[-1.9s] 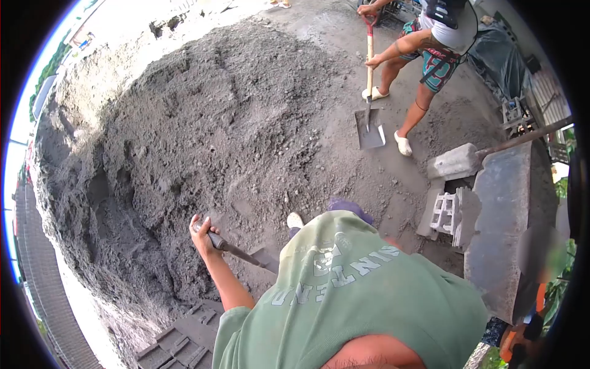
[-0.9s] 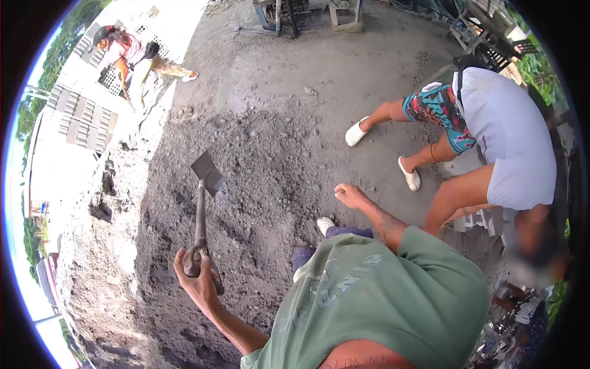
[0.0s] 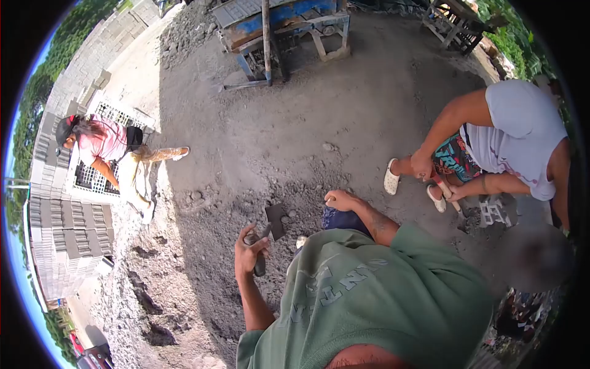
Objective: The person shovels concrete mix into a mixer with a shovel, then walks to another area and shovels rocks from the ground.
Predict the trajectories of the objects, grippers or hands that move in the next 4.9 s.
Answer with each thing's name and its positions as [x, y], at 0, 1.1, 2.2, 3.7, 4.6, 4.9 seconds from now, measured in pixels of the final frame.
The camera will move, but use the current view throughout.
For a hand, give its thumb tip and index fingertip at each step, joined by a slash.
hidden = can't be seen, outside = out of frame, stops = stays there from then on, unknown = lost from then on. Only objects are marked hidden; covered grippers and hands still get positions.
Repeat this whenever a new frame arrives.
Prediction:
metal shovel with D-handle: [265, 234] [355, 13] [432, 20] [450, 18] [458, 12] [460, 10]
left hand: [264, 238]/[254, 225] [361, 14]/[365, 15] outside [443, 2]/[443, 2] outside outside
right hand: [327, 203]/[326, 198] [397, 86]/[397, 87] [435, 52]/[435, 52] [451, 29]/[448, 27] [460, 27]/[458, 25] [461, 22]/[459, 21]

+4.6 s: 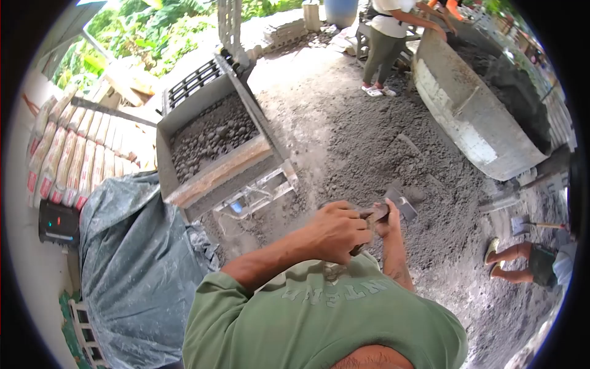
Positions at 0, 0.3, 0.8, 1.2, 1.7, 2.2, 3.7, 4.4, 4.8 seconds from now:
metal shovel with D-handle: [378, 212] [356, 191] [349, 148] [402, 182] [413, 166] [396, 180] [413, 216] [402, 206] [410, 209]
left hand: [352, 249]/[360, 242] [345, 223]/[357, 204] [313, 156]/[327, 139] [389, 177]/[397, 171] [418, 150]/[423, 147] [416, 210]/[421, 202] [425, 174]/[421, 170] [408, 158]/[406, 155] [433, 179]/[427, 176]
right hand: [386, 199]/[380, 203] [354, 180]/[350, 185] [366, 158]/[357, 161] [394, 177]/[408, 163] [419, 159]/[427, 142] [409, 213]/[414, 212] [371, 344]/[373, 341] [371, 346]/[372, 342] [372, 341]/[375, 338]

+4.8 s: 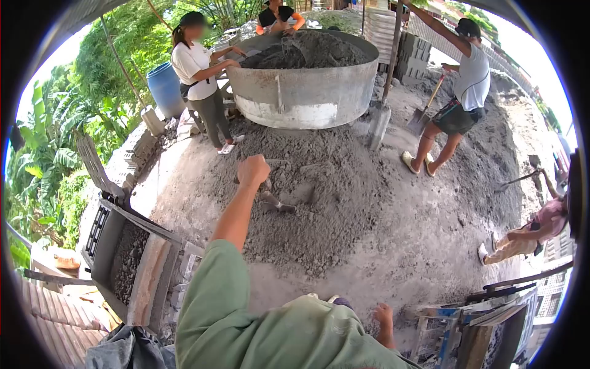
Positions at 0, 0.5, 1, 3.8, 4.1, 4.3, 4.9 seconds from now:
metal shovel with D-handle: [271, 198] [285, 208] [293, 203] [270, 178] [286, 200] [298, 216] [301, 230]
left hand: [265, 165]/[261, 168] [300, 170]/[293, 174] [295, 168]/[289, 175] [290, 162]/[286, 173] unknown
right hand: [377, 307]/[378, 303] [397, 232]/[392, 226] unknown

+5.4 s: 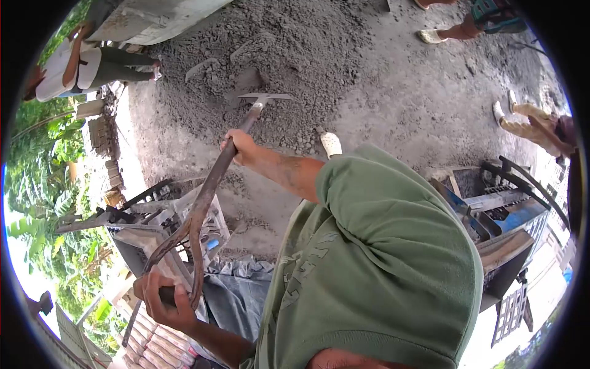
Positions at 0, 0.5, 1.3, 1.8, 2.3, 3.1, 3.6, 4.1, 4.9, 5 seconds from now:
metal shovel with D-handle: [221, 164] [325, 160] [290, 255] [282, 243] [280, 206] [269, 196] [245, 186] [263, 190] [265, 188] [254, 187]
left hand: [184, 283]/[158, 266] [299, 214]/[276, 193] [300, 310]/[282, 306] [290, 255]/[289, 250] [284, 210]/[277, 207] [280, 181]/[280, 181] [250, 173]/[252, 174] [266, 178]/[268, 181] [271, 180]/[272, 186] [256, 177]/[257, 180]
right hand: [231, 133]/[232, 136] [331, 137]/[330, 139] [288, 249]/[293, 239] [272, 232]/[279, 242] [283, 182]/[281, 163] [263, 193]/[269, 195] [261, 190]/[264, 182] [294, 179]/[299, 182] [304, 185]/[305, 181] [284, 186]/[285, 183]

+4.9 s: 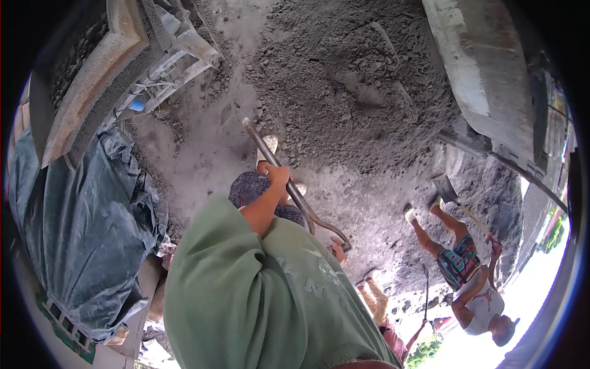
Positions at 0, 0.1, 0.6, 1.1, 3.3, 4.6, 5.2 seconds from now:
metal shovel with D-handle: [280, 172] [277, 160] [286, 174] [259, 137] [198, 254] [286, 292] [251, 273]
left hand: [284, 167]/[272, 165] [279, 146]/[269, 144] [290, 166]/[279, 164] [261, 120]/[261, 124] [173, 263]/[157, 244] [255, 287]/[285, 285] [217, 274]/[242, 275]
right hand: [335, 240]/[333, 234] [327, 224]/[325, 218] [334, 247]/[333, 241] [299, 199]/[295, 196] [299, 233]/[298, 233] [259, 266]/[260, 261] [236, 259]/[237, 254]

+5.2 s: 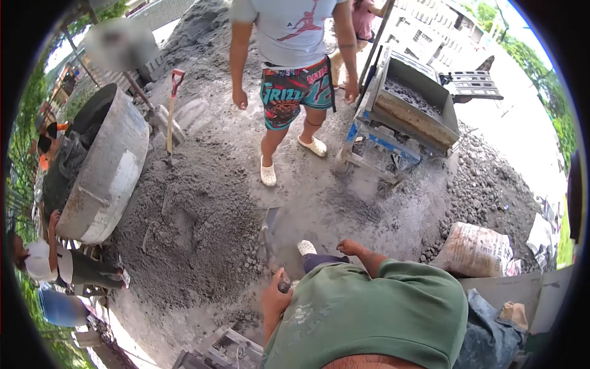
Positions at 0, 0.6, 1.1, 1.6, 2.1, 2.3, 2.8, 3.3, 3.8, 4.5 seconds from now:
metal shovel with D-handle: [275, 263] [269, 260] [314, 312] [308, 299] [295, 298] [295, 296] [292, 287] [292, 297] [231, 304] [134, 334]
scoop of gray rocks: [251, 259] [251, 259] [251, 259] [251, 259] [251, 259] [251, 259] [242, 256] [225, 250] [162, 232] [104, 296]
left hand: [292, 289]/[281, 269] [295, 264]/[273, 261] [373, 349]/[370, 354] [357, 334]/[358, 335] [346, 334]/[347, 335] [347, 328]/[348, 330] [343, 318]/[346, 319] [362, 336]/[363, 337] [326, 362]/[326, 363] outside
right hand: [338, 249]/[336, 249] [260, 254]/[269, 263] [320, 308]/[321, 304] [308, 292]/[311, 289] [300, 292]/[302, 290] [295, 292]/[297, 288] [296, 282]/[294, 279] [291, 290]/[290, 280] [227, 304]/[236, 299] [133, 328]/[140, 326]

